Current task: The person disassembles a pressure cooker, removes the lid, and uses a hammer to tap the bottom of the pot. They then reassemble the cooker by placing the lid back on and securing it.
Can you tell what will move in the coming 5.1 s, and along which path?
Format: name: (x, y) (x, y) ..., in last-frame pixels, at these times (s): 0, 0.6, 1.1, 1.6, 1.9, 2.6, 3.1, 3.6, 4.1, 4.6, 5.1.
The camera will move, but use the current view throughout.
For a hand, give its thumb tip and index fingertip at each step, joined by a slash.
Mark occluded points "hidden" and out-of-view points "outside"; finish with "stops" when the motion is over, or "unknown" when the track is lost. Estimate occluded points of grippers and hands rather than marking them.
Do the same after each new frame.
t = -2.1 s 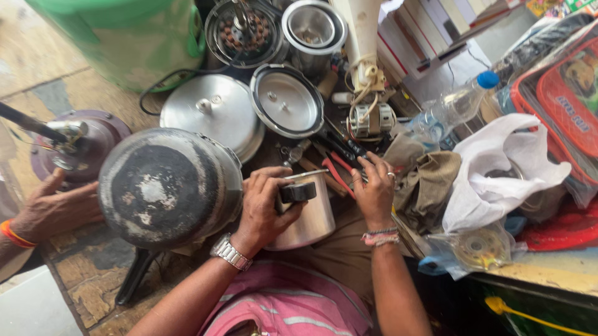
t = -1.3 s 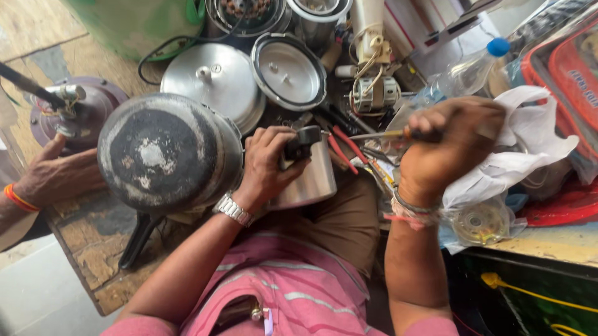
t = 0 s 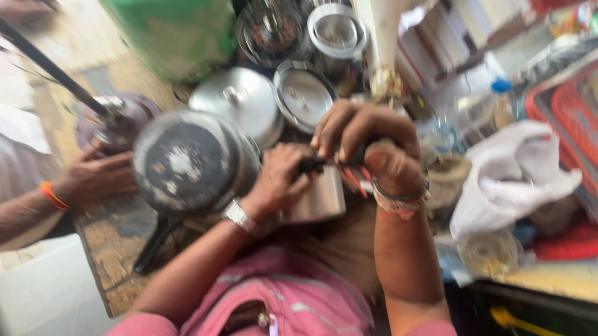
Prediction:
small steel pressure cooker pot with black handle: (313, 194) (307, 198) (312, 190) (310, 195) (316, 195) (316, 192) (311, 195) (317, 227) (370, 187) (373, 146) (346, 10)
black-handled screwdriver: (344, 161) hidden hidden (352, 155) (389, 181) (385, 148) (359, 153) stops
left hand: (311, 176)/(311, 156) (311, 183)/(312, 163) (309, 180)/(312, 156) (310, 180)/(309, 161) (314, 182)/(309, 159) (312, 181)/(306, 155) (309, 189)/(295, 164) (313, 260)/(315, 248) (300, 212)/(302, 187) (237, 157)/(208, 119) (238, 154)/(217, 126)
right hand: (379, 159)/(347, 158) (366, 166)/(356, 167) (362, 147)/(355, 155) (358, 136)/(353, 136) (403, 177)/(419, 169) (383, 152)/(392, 144) (361, 183)/(359, 182) (377, 260)/(335, 274) (359, 245)/(357, 234) (373, 199)/(361, 217) (353, 60)/(355, 66)

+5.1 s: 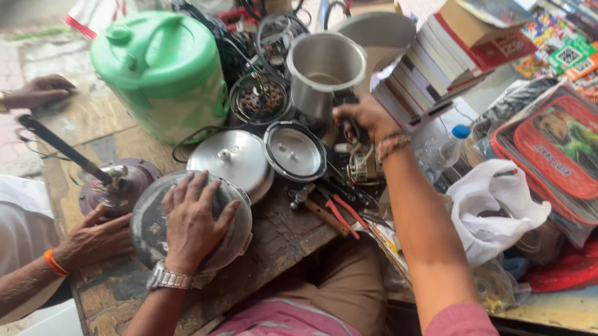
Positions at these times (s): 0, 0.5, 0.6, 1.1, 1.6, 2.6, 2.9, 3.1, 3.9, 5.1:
small pressure cooker lid with black gasket and handle: (294, 151) (294, 151) (294, 146) (295, 148) (300, 173) (294, 218) (299, 215) (299, 218) stops
black-handled screwdriver: (350, 193) (350, 193) (350, 193) (350, 193) (350, 193) (350, 193) (354, 184) (361, 180) (338, 179) (332, 180)
left hand: (236, 204)/(216, 180) (234, 199)/(215, 176) (234, 199)/(217, 176) (238, 197)/(218, 176) (238, 199)/(221, 179) (303, 211)/(299, 187) (303, 211)/(296, 195) (303, 212)/(297, 196) stops
right hand: (335, 113)/(338, 118) (328, 164)/(332, 150) (327, 178)/(332, 162) (312, 191)/(321, 177) (333, 227)/(339, 194) (358, 206)/(363, 192) (359, 196)/(361, 182) (352, 181)/(366, 173) (360, 153)/(352, 144) (351, 149)/(345, 138)

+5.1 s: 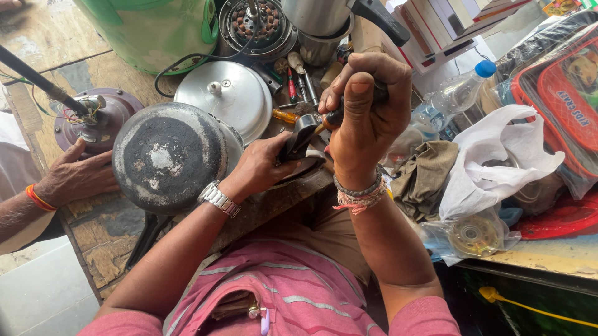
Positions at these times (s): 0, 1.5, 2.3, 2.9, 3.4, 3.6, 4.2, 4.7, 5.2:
small pressure cooker lid with black gasket and handle: (297, 171) (290, 153) (296, 154) (295, 164) (292, 179) (312, 175) outside outside outside
black-handled screwdriver: (335, 118) (310, 127) (424, 163) (343, 132) stops
left hand: (300, 164)/(297, 147) (295, 165)/(297, 143) (286, 161)/(279, 143) (276, 179)/(287, 149) (323, 200)/(329, 189) (308, 184)/(319, 157) (231, 150)/(210, 114) (227, 151)/(213, 122) (226, 150)/(210, 119)
right hand: (361, 81)/(354, 68) (351, 100)/(334, 110) (475, 172)/(479, 175) (360, 148)/(369, 131) (357, 227)/(361, 220) (357, 230)/(365, 217) (417, 96)/(383, 107) outside/(358, 13) (423, 45)/(402, 35)

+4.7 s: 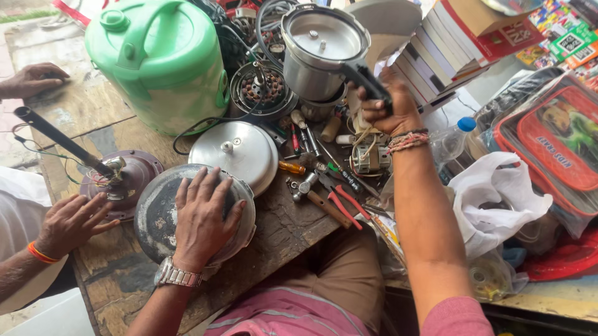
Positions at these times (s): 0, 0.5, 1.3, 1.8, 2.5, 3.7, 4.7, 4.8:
small pressure cooker lid with black gasket and handle: (325, 35) (325, 65) stops
large pressure cooker pot with blackened bottom: (193, 217) (193, 217) (193, 217) (193, 217) (193, 217) (193, 217) (234, 238) (239, 243)
left hand: (241, 203)/(229, 177) (240, 203)/(227, 175) (252, 211)/(235, 180) (249, 208)/(234, 180) (248, 207)/(235, 181) (117, 208)/(139, 205) (172, 214)/(183, 222) (180, 215)/(189, 223)
right hand: (392, 60)/(355, 81) (414, 107)/(394, 98) (285, 230)/(284, 222) (288, 223)/(285, 219) (286, 222)/(284, 217) stops

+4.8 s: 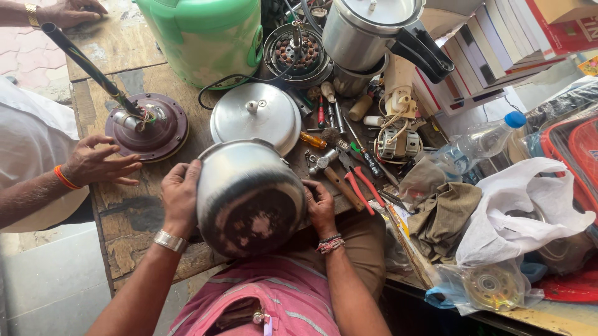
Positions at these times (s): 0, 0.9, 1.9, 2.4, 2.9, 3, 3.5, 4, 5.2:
large pressure cooker pot with blackened bottom: (250, 198) (276, 184) (285, 196) (288, 197) (289, 200) (287, 197) stops
small crumpled whitish plastic bag: (220, 202) (220, 202) (217, 199) (181, 184) (198, 162) (197, 158) (202, 178) (182, 187) (182, 187)
left hand: (196, 161)/(204, 172) (282, 205)/(273, 203) (204, 206)/(217, 191) (164, 180)/(166, 168) (197, 183)/(197, 170) (193, 179)/(195, 173) (201, 196)/(205, 176) (292, 223)/(269, 149) (270, 188)/(258, 147)
right hand: (303, 188)/(302, 181) (349, 202)/(357, 186) (307, 249)/(299, 223) (312, 248)/(301, 225) (310, 252)/(301, 226) (310, 252)/(302, 226) (306, 247)/(299, 224) (306, 247)/(299, 223) (272, 200)/(292, 154)

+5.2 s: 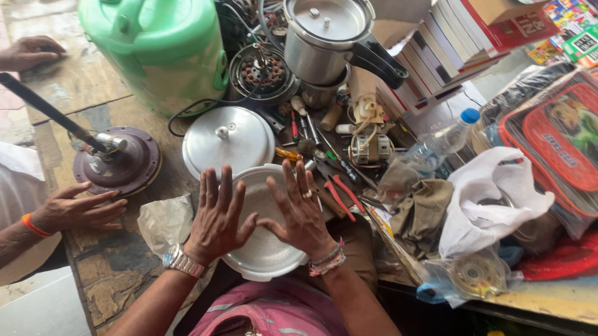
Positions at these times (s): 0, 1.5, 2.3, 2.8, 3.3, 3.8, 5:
left hand: (254, 214)/(237, 176) (255, 206)/(233, 163) (248, 200)/(220, 163) (253, 205)/(248, 184) (251, 200)/(239, 174) (235, 171)/(222, 157) (293, 244)/(317, 203)
right hand: (257, 225)/(271, 179) (267, 210)/(296, 166) (287, 195)/(323, 164) (277, 203)/(280, 179) (275, 214)/(275, 194) (277, 221)/(276, 202) (265, 224)/(263, 191)

